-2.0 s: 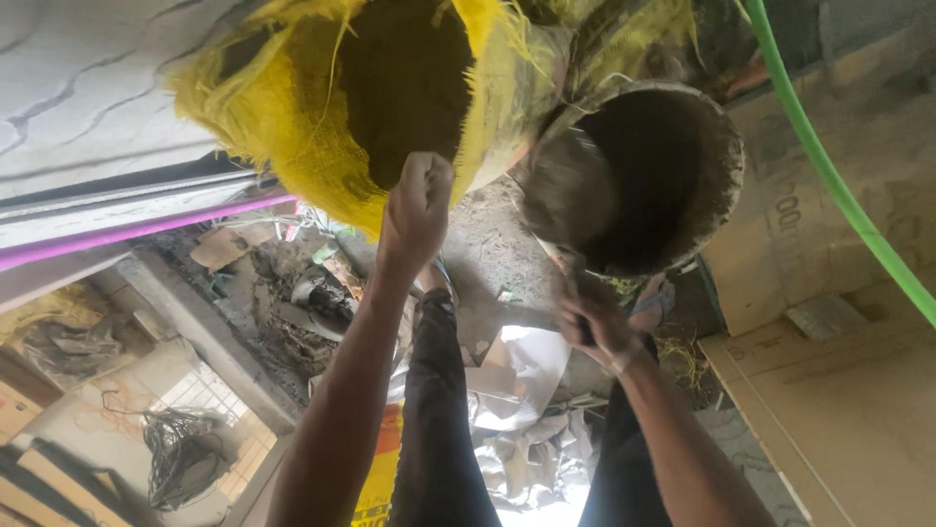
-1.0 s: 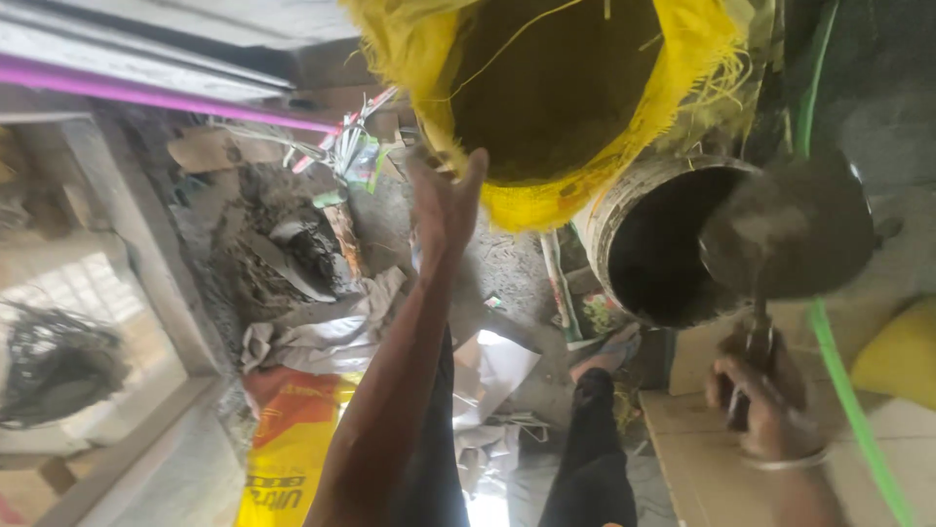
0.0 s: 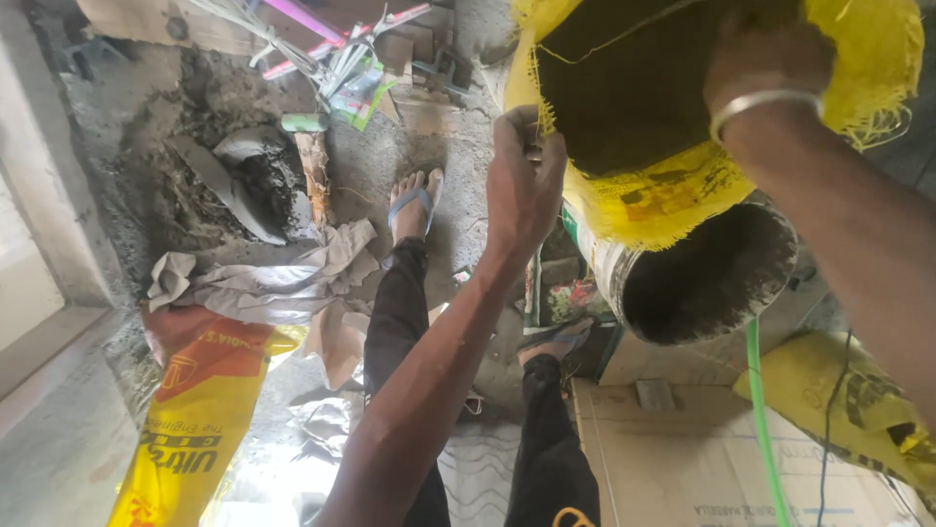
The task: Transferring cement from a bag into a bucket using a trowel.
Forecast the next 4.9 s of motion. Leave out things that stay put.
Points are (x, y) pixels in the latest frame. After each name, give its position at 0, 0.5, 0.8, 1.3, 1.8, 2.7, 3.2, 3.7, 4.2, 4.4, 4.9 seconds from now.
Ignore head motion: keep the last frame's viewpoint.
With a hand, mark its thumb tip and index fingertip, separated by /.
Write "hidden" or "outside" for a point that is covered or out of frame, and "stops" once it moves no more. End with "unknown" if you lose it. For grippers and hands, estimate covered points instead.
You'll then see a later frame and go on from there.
metal trowel with dark handle: hidden hidden hidden hidden hidden (596, 147) (623, 91) (693, 121) (776, 220) (779, 284) (708, 285)
open yellow woven cement bag: (673, 100) (670, 99) (672, 98) (665, 112) (666, 126) (678, 122) (679, 100) (677, 84) (696, 96) stops
left hand: (557, 138)/(535, 116) (550, 138)/(534, 114) (549, 147)/(534, 117) (545, 158)/(530, 118) (555, 160)/(548, 119) (567, 177)/(565, 134) (544, 157)/(537, 134) (559, 48)/(557, 23) (504, 224)/(472, 181) (510, 336)/(491, 323) (475, 399)/(461, 379)
right hand: (735, 60)/outside (718, 81)/(732, 73) (724, 76)/(736, 60) (692, 104)/(707, 89) (663, 140)/(670, 119) (608, 174)/(622, 148) (689, 170)/(690, 139) (788, 209)/(771, 168) (850, 341)/(841, 298) (834, 384)/(830, 351) (692, 340)/(697, 338)

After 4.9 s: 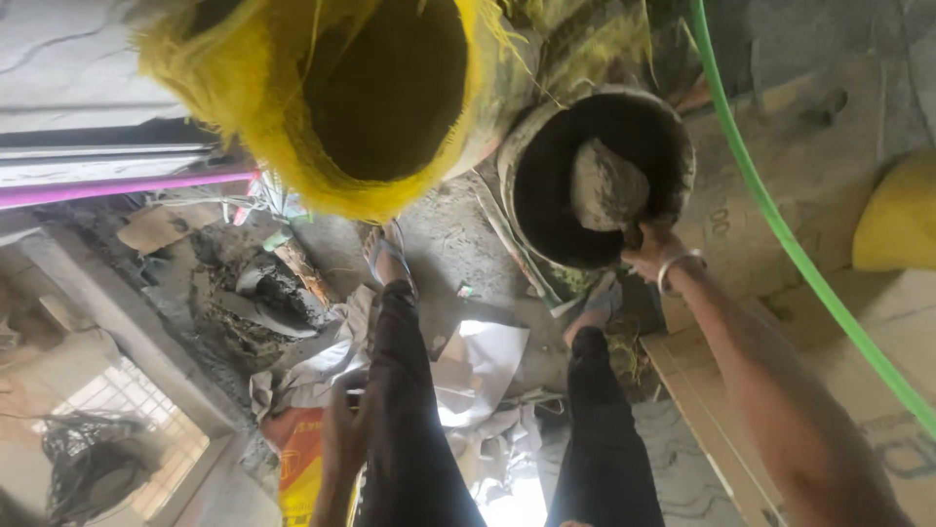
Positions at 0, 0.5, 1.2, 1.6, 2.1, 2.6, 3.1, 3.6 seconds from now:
metal trowel with dark handle: (613, 196) (613, 198) (675, 190) (657, 162) (382, 32) hidden hidden hidden
open yellow woven cement bag: (366, 95) (366, 95) (366, 95) (366, 95) (366, 95) (433, 95) (467, 94) (460, 107)
left hand: (376, 387)/(369, 376) (381, 385)/(376, 375) (360, 337)/(356, 327) (312, 261)/(325, 251) (271, 222)/(304, 197) (294, 191)/(326, 167) (312, 171)/(343, 139) (311, 182)/(327, 153)
right hand: (624, 253)/(636, 248) (624, 245)/(642, 220) (688, 259)/(698, 254) (675, 261)/(689, 253) (429, 69)/(428, 40) (501, 55)/(507, 25) (474, 141)/(486, 126) (459, 191)/(459, 167)

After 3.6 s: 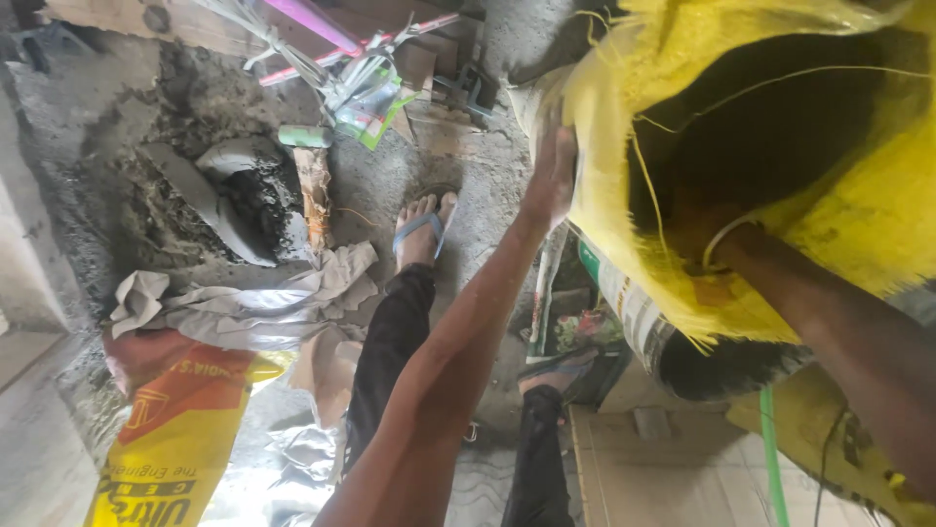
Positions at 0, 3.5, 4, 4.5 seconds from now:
metal trowel with dark handle: hidden (767, 321) (925, 387) (825, 97)
open yellow woven cement bag: (753, 164) (780, 132) stops
right hand: (658, 229)/(664, 203) (750, 374)/(756, 366) (865, 474)/(866, 471) (842, 204)/(850, 160)

